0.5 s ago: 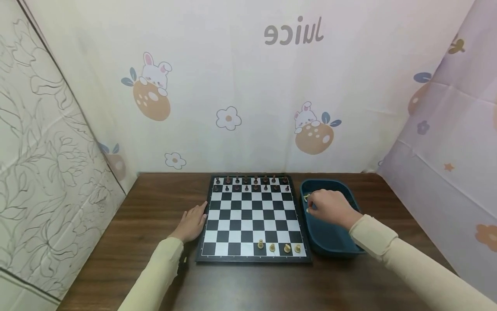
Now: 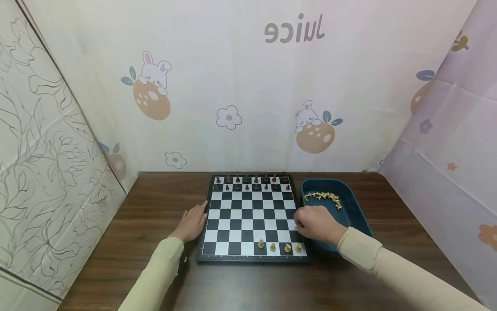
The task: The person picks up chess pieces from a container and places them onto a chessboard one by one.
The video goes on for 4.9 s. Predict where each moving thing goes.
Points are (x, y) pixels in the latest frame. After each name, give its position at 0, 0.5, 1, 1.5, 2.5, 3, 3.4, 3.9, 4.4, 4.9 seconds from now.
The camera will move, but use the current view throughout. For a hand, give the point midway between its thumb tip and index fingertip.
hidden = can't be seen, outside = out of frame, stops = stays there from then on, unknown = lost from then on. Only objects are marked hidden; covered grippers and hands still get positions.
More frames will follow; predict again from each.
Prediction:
right hand: (305, 229) (305, 234) (306, 237) (311, 218) (332, 198) (332, 199) (330, 200) (330, 201) stops

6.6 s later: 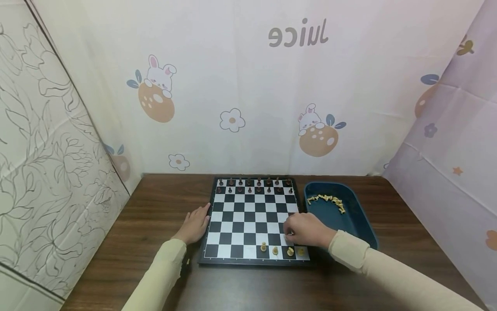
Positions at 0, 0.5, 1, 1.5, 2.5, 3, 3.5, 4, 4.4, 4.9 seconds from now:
right hand: (293, 240) (292, 242) (301, 229) (324, 201) (328, 198) (328, 201) (329, 202) (330, 200) (332, 197) (317, 198)

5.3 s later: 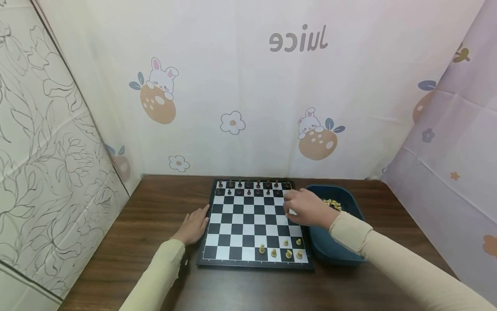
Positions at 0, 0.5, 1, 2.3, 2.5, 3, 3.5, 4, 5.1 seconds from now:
gold chess pawn: (288, 213) (274, 231) (273, 240) stops
right hand: (295, 217) (280, 236) (278, 241) (311, 210) (319, 205) (328, 202) (330, 203) (331, 201) (315, 198)

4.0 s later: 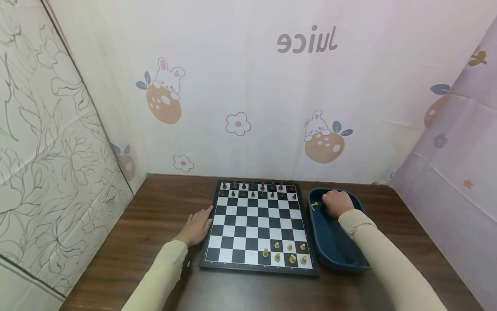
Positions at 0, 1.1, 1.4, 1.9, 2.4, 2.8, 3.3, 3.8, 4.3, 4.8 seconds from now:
gold chess queen: hidden (311, 202) (300, 205) (283, 214) (260, 236) (252, 250) (253, 254) stops
right hand: (337, 206) (321, 203) (310, 205) (292, 216) (267, 237) (258, 250) (256, 255) (265, 245) (306, 213) (339, 202)

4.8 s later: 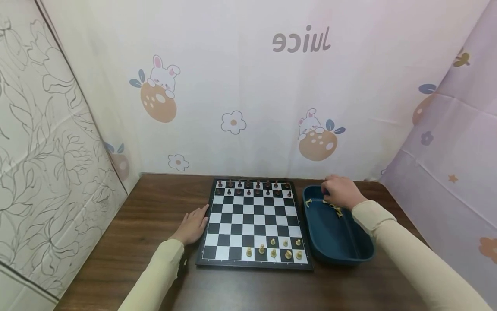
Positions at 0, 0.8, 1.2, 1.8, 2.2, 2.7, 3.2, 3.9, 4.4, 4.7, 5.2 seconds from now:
gold chess rook: hidden hidden hidden hidden hidden (311, 196) (278, 206) (226, 234) (209, 249) stops
right hand: (333, 198) (334, 201) (333, 201) (334, 200) (332, 198) (321, 196) (286, 208) (233, 233) (215, 247) (214, 246) (242, 226)

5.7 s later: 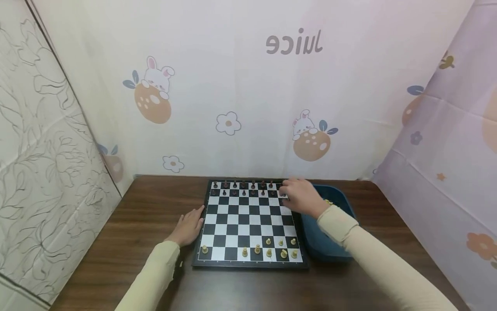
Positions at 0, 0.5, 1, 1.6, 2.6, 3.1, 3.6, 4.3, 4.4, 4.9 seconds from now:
gold chess pawn: hidden hidden hidden hidden hidden (305, 196) (275, 216) (257, 238) stops
right hand: (290, 200) (310, 197) (313, 203) (315, 203) (320, 202) (313, 197) (280, 217) (262, 239) (262, 239) (266, 237)

